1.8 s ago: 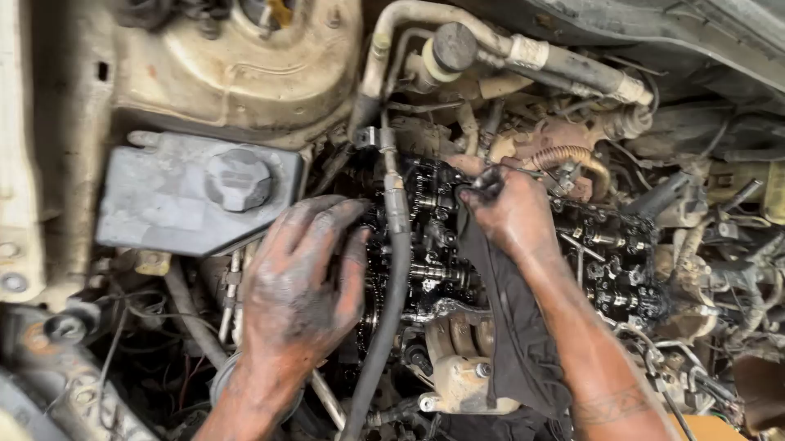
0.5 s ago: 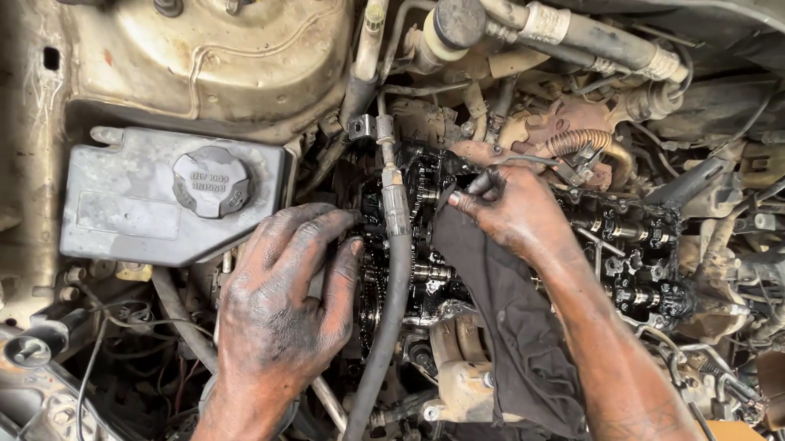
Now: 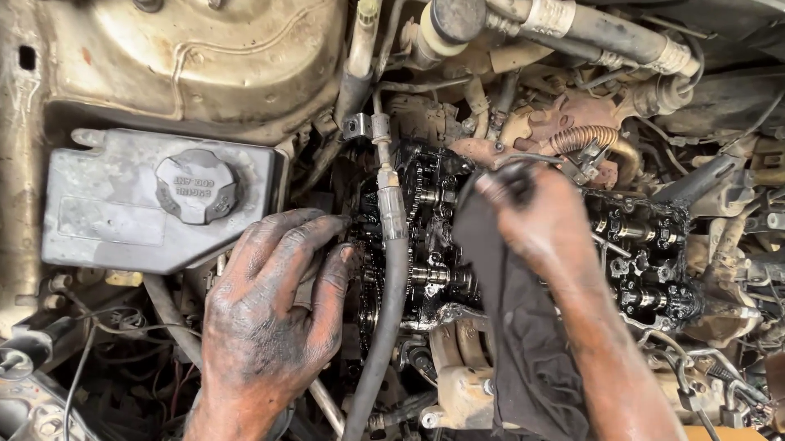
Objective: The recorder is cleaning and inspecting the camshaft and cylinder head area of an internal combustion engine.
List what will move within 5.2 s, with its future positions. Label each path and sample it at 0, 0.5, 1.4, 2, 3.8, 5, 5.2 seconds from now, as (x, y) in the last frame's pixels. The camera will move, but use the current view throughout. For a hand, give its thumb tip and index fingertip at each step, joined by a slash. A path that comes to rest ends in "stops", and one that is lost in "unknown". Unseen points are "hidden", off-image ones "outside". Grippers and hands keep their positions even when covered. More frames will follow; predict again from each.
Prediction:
dark grey cloth rag: (521, 325) (532, 330) (525, 325) (518, 324) outside (270, 435) (270, 435)
left hand: (343, 257)/(332, 225) (349, 250)/(338, 219) (349, 246)/(338, 216) (344, 247)/(334, 218) outside (485, 390)/(486, 349) (482, 261)/(505, 244)
right hand: (482, 187)/(497, 192) (473, 197)/(472, 186) (460, 187)/(481, 188) (467, 195)/(484, 196) outside outside (503, 282)/(529, 272)

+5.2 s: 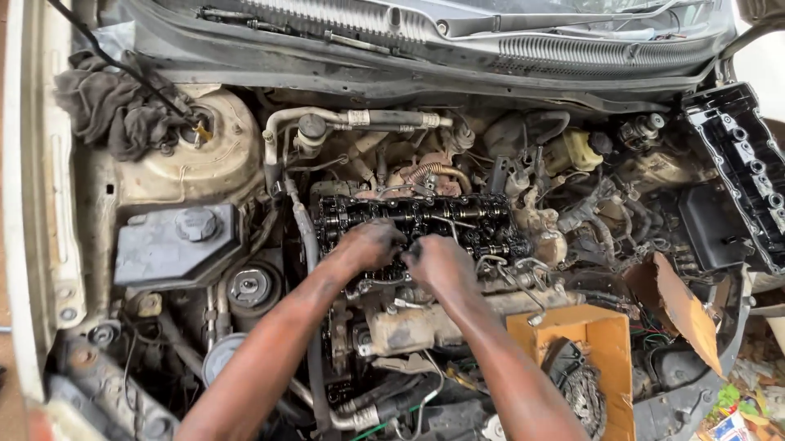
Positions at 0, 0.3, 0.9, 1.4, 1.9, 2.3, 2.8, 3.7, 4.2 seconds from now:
left hand: (395, 248)/(407, 236) (388, 247)/(401, 241) (387, 242)/(399, 237) (390, 242)/(402, 234) (389, 244)/(397, 234) (393, 243)/(404, 230) (395, 242)/(403, 229) (402, 239)/(393, 238) (399, 237)/(392, 242)
right hand: (406, 251)/(422, 244) (411, 251)/(413, 259) (405, 267)/(414, 265) (410, 262)/(417, 254) (404, 265)/(415, 255) (410, 262)/(418, 258) (415, 258)/(420, 268) (407, 263)/(420, 272) (410, 263)/(422, 274)

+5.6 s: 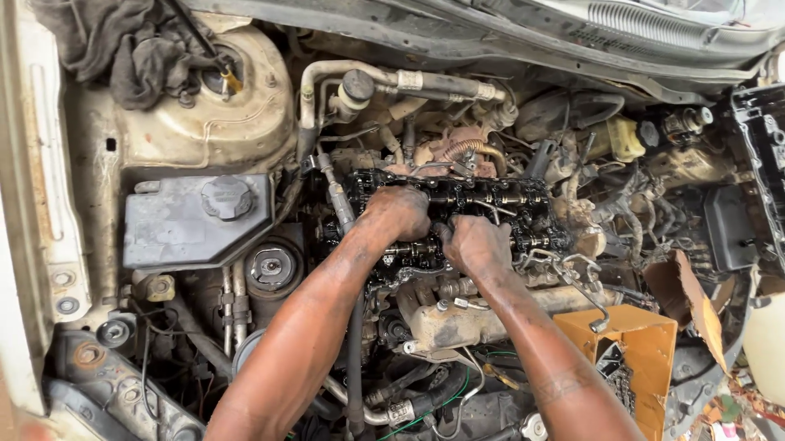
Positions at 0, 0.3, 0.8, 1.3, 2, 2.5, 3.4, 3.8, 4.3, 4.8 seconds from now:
left hand: (415, 220)/(409, 216) (408, 232)/(403, 226) (408, 233)/(404, 228) (408, 234)/(405, 228) (406, 232)/(407, 224) (409, 233)/(410, 226) (409, 232)/(413, 225) (423, 231)/(423, 231) (428, 226)/(428, 226) (421, 236)/(440, 219)
right hand: (448, 236)/(455, 238) (453, 237)/(452, 212) (456, 223)/(449, 216) (459, 231)/(452, 233) (463, 233)/(448, 211) (441, 228)/(451, 228) (440, 242)/(454, 213) (441, 260)/(458, 222) (454, 249)/(459, 253) (445, 253)/(455, 253)

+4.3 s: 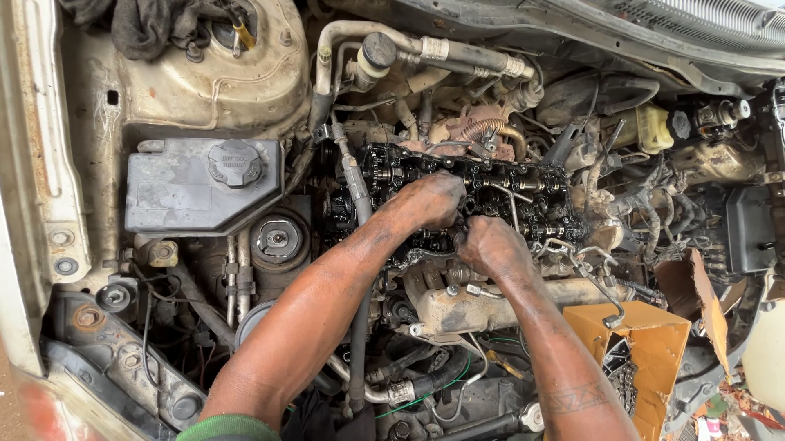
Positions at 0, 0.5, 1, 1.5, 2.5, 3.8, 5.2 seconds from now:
left hand: (446, 211)/(446, 212) (438, 221)/(459, 205) (442, 226)/(454, 211) (442, 220)/(447, 217) (507, 210)/(514, 190) (447, 228)/(457, 199) (425, 169)/(433, 152)
right hand: (471, 238)/(475, 242) (462, 242)/(471, 242) (466, 247)/(475, 246) (456, 249)/(470, 237) (512, 234)/(526, 208) (611, 436)/(605, 422) (533, 219)/(538, 230)

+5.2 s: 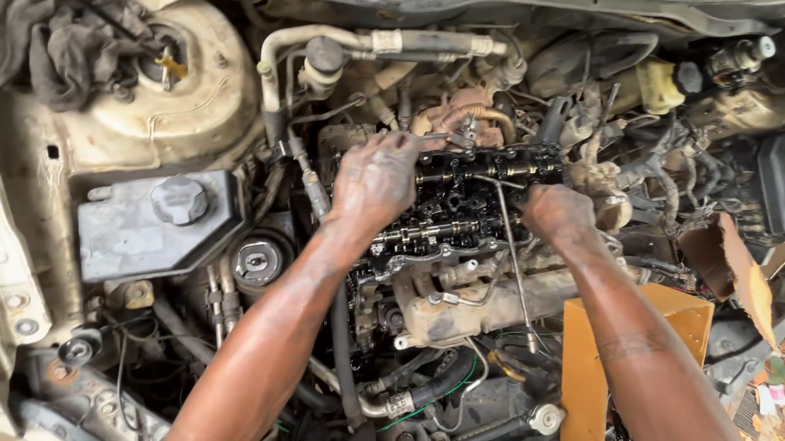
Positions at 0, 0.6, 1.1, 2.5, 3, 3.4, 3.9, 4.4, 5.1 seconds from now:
left hand: (398, 164)/(404, 146) (408, 170)/(414, 152) (409, 173)/(416, 151) (421, 187)/(432, 170) stops
right hand: (534, 199)/(541, 211) (527, 200)/(546, 205) (520, 196)/(548, 211) (528, 202)/(542, 188) (540, 205)/(545, 204) (546, 200)/(541, 188) (549, 210)/(538, 189) (546, 199)/(536, 190) (531, 188)/(558, 213)

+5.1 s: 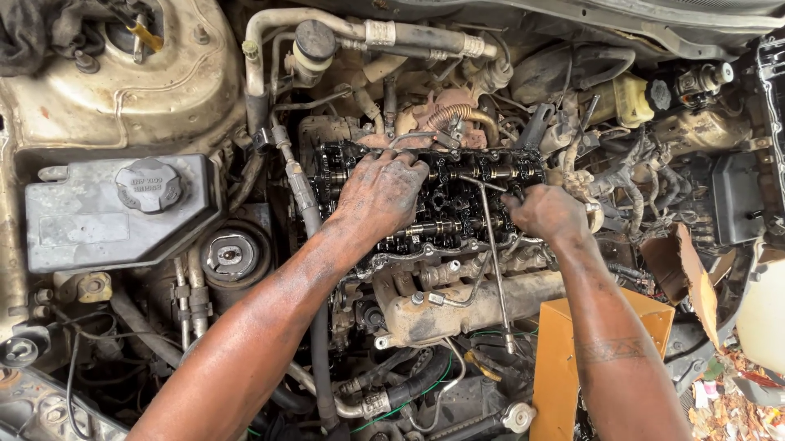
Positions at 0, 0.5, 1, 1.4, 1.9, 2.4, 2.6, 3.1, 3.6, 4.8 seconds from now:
right hand: (514, 195)/(538, 221) (507, 211)/(525, 201) (519, 214)/(524, 180) (500, 211)/(529, 222) (509, 227)/(524, 226) (510, 219)/(530, 229) (510, 223)/(530, 226) (504, 229)/(534, 239) (510, 229)/(528, 223) (506, 221)/(536, 237)

